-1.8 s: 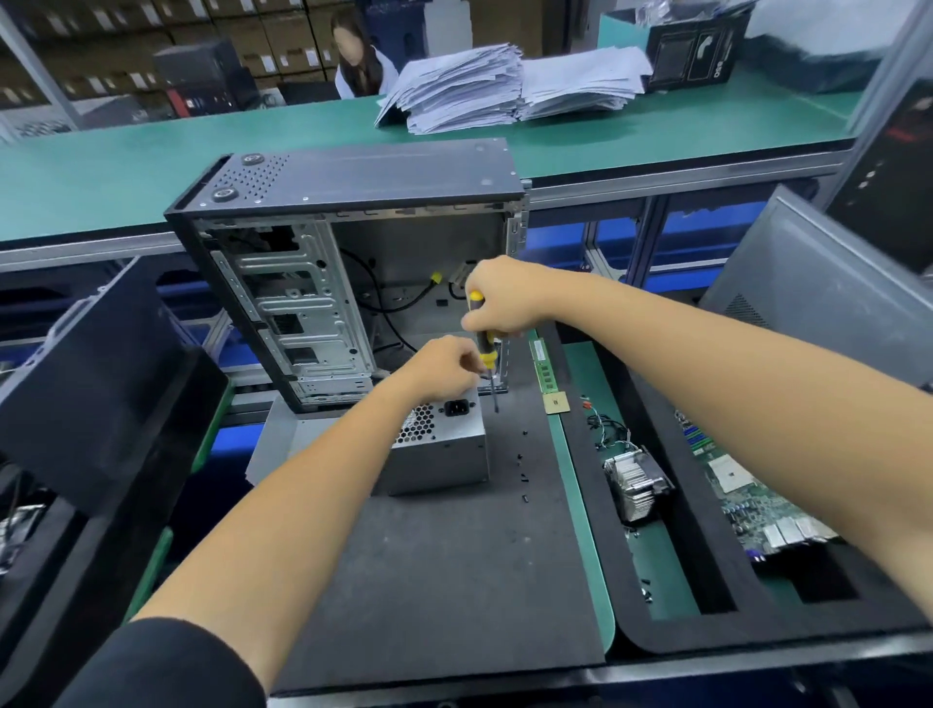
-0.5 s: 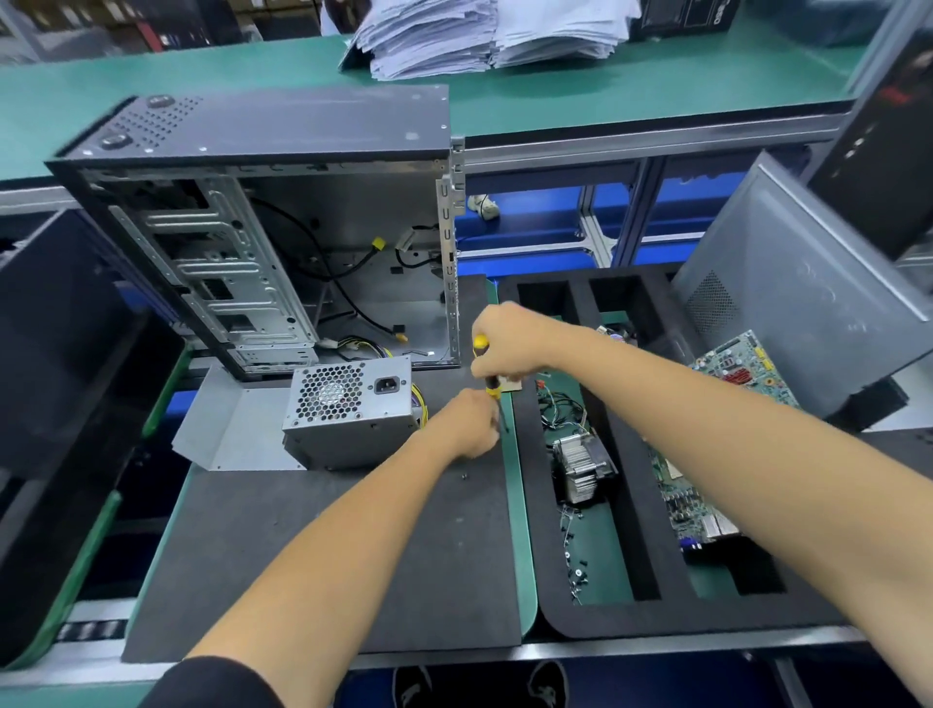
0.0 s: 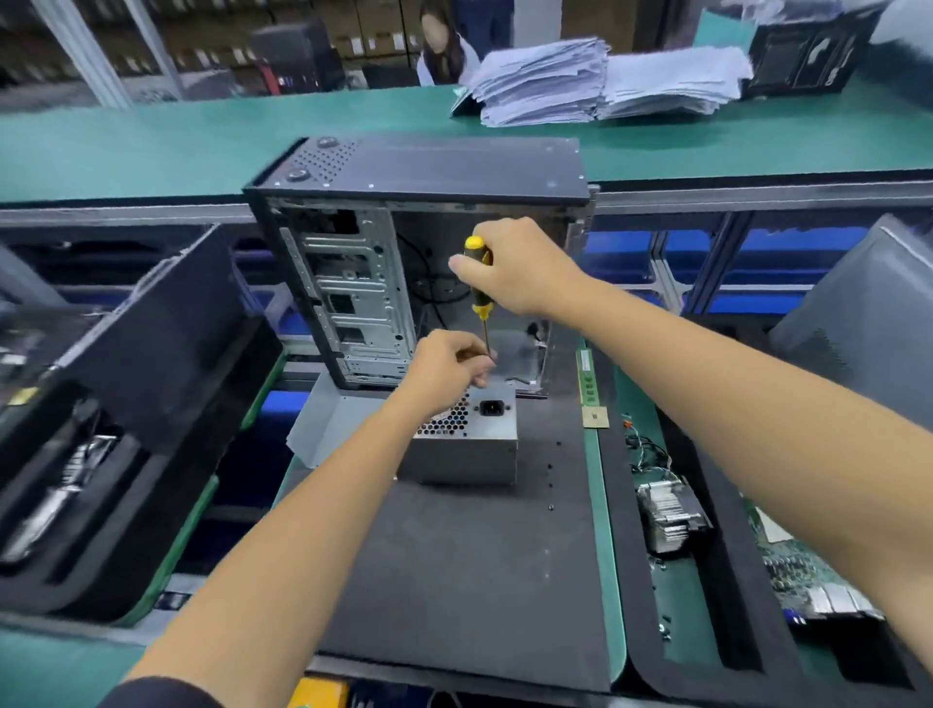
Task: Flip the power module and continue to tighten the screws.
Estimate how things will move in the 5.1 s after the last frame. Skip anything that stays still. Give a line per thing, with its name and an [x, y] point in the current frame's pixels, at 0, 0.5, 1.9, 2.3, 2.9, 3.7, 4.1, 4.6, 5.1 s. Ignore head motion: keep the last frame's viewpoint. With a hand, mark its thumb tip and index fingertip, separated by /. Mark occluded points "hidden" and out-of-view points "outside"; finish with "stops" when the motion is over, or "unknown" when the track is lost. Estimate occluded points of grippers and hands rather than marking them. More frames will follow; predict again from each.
yellow and black screwdriver: [483, 302] [376, 332] [380, 379] [379, 394] [380, 395] [379, 392] [379, 396] [382, 393] [376, 399]
left hand: [480, 360]/[485, 366] [412, 397]/[396, 395] [406, 439]/[403, 430] [400, 440]/[404, 429] [402, 438]/[402, 426] [397, 439]/[403, 428] [399, 438]/[407, 426] [396, 434]/[399, 424] [402, 436]/[409, 425]
right hand: [453, 255]/[492, 271] [346, 289]/[378, 300] [359, 368]/[378, 356] [348, 363]/[377, 347] [376, 373]/[371, 361] [373, 362]/[384, 358] [377, 367]/[367, 359] [385, 368]/[378, 363] [360, 369]/[377, 365]

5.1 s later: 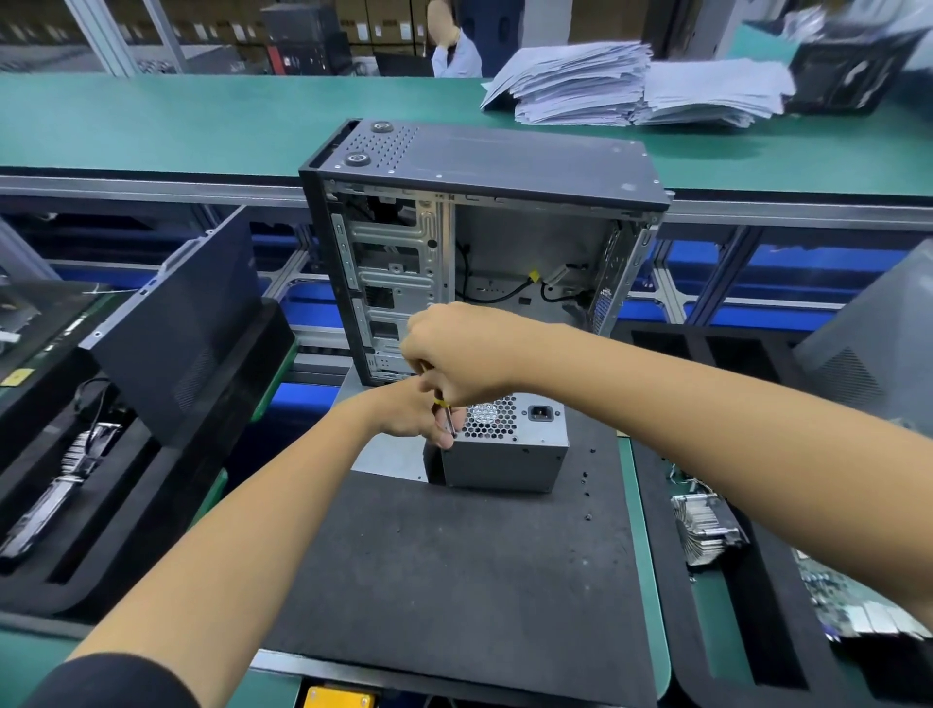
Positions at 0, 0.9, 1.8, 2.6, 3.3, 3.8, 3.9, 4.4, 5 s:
yellow and black screwdriver: [440, 401] [450, 394] [444, 399] [651, 396] [649, 421] [661, 312] [642, 303] [525, 321] [519, 346]
left hand: [449, 439]/[455, 429] [447, 443]/[452, 430] [449, 445]/[450, 429] [615, 469]/[608, 464] [582, 492]/[586, 496] [629, 360]/[639, 370] [595, 353]/[606, 360] [519, 386]/[507, 382] [515, 416]/[504, 404]
right hand: [425, 369]/[442, 366] [463, 367]/[447, 374] [425, 379]/[440, 373] [648, 374]/[673, 381] [644, 410]/[667, 411] [648, 282]/[687, 300] [633, 268]/[666, 289] [514, 288]/[545, 301] [508, 317]/[533, 325]

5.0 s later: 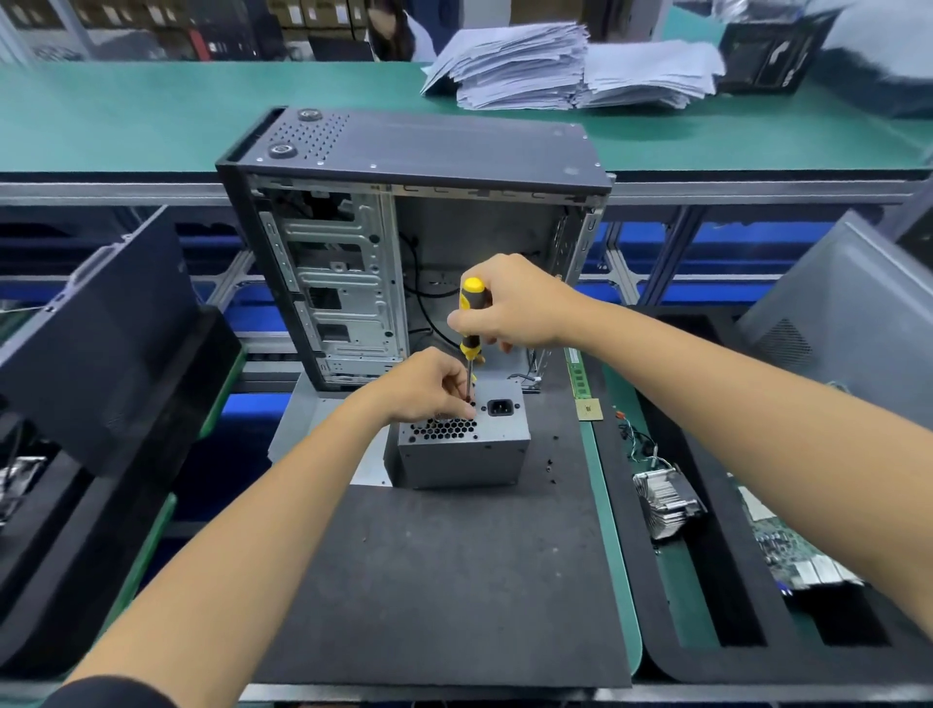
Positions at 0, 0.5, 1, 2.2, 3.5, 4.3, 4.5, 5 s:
yellow and black screwdriver: [471, 342] [470, 371] [471, 388] [479, 396] [480, 397] [473, 396] stops
left hand: [474, 413]/[462, 402] [476, 439]/[471, 428] [480, 445]/[478, 431] [470, 441]/[475, 426] [470, 439]/[472, 427] [472, 442]/[474, 431] [473, 443]/[481, 427] [472, 443]/[473, 429]
right hand: [456, 312]/[484, 319] [450, 347]/[483, 343] [452, 372]/[473, 364] [462, 371]/[473, 354] [468, 359]/[482, 356] [456, 352]/[482, 358] [469, 370]/[473, 356] [449, 376]/[467, 362]

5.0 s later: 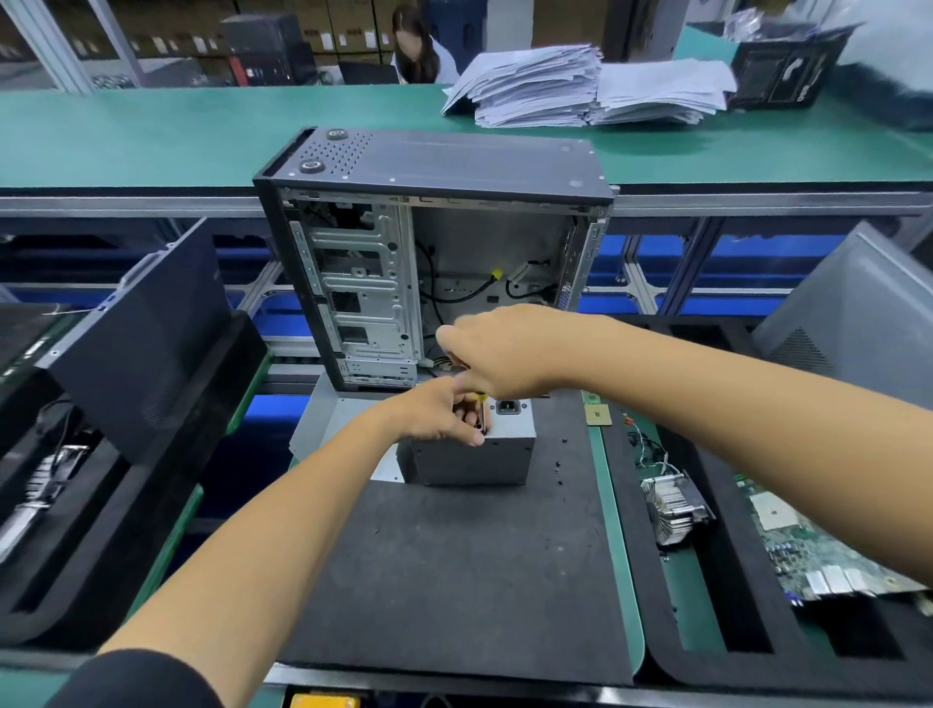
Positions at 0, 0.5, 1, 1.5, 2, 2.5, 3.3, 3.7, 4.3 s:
yellow and black screwdriver: [480, 397] [485, 395] [479, 399] [474, 402] [513, 348] [488, 376] [489, 440] [496, 498] hidden
power supply module: [471, 435] [471, 435] [471, 435] [471, 435] [471, 435] [473, 434] [480, 474] [478, 487] [475, 484]
left hand: [479, 439]/[480, 425] [474, 436]/[479, 432] [477, 435]/[474, 425] [474, 435]/[476, 420] [481, 431]/[482, 421] [479, 420]/[454, 374] [475, 496]/[471, 450] [474, 536]/[470, 498] [485, 413]/[482, 410]
right hand: [456, 371]/[474, 358] [465, 367]/[488, 354] [454, 374]/[475, 355] [459, 374]/[477, 364] [464, 309]/[497, 312] [490, 402]/[499, 390] [492, 482]/[501, 453] [492, 520]/[503, 508] [496, 424]/[531, 421]

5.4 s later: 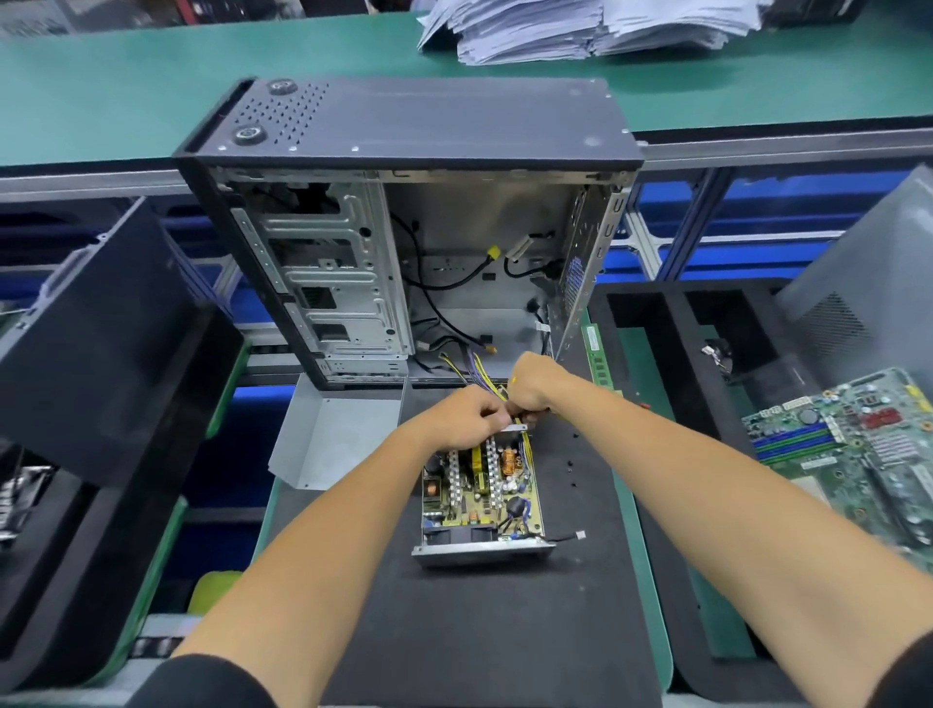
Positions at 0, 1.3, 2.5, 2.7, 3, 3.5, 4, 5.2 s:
yellow and black screwdriver: [513, 382] [540, 485] [537, 502] [541, 497] [542, 501] [540, 504] [536, 506] [543, 516]
left hand: [502, 416]/[487, 431] [516, 409]/[515, 429] [516, 408]/[513, 428] [513, 407]/[510, 427] [516, 407]/[510, 428] stops
right hand: [515, 408]/[525, 407] [563, 518]/[556, 513] [529, 521]/[531, 514] [526, 520]/[529, 514] [527, 519]/[524, 516] [524, 520]/[529, 523] [519, 522]/[522, 522] [526, 528]/[537, 531]

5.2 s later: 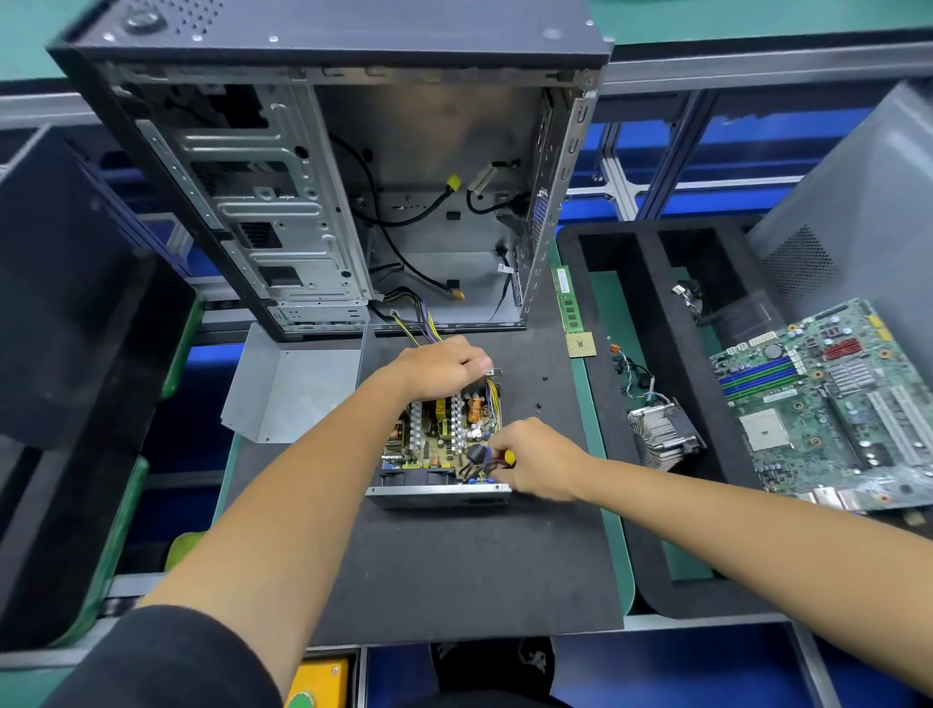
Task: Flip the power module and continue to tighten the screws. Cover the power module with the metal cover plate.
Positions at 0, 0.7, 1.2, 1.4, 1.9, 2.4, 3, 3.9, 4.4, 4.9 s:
yellow and black screwdriver: [510, 457] [507, 449] [502, 457] [502, 458] [576, 429] hidden hidden hidden [498, 385] [529, 416]
gray metal cover plate: [294, 385] [294, 385] [294, 385] [294, 385] [294, 385] [294, 385] [292, 390] [304, 367] [329, 299] [393, 296]
left hand: [483, 356]/[480, 379] [481, 356]/[479, 377] [482, 355]/[481, 375] [481, 355]/[483, 375] [483, 356]/[484, 376] [488, 363]/[487, 369] [359, 375]/[348, 386] [272, 331]/[278, 334] [259, 289]/[262, 290] [300, 322]/[326, 313]
right hand: [494, 470]/[504, 472] [493, 465]/[508, 465] [493, 467]/[510, 469] [493, 467]/[513, 467] [504, 431]/[496, 438] [490, 373]/[511, 375] [480, 342]/[495, 345] [417, 336]/[435, 346] [384, 282]/[409, 336] [451, 291]/[445, 334]

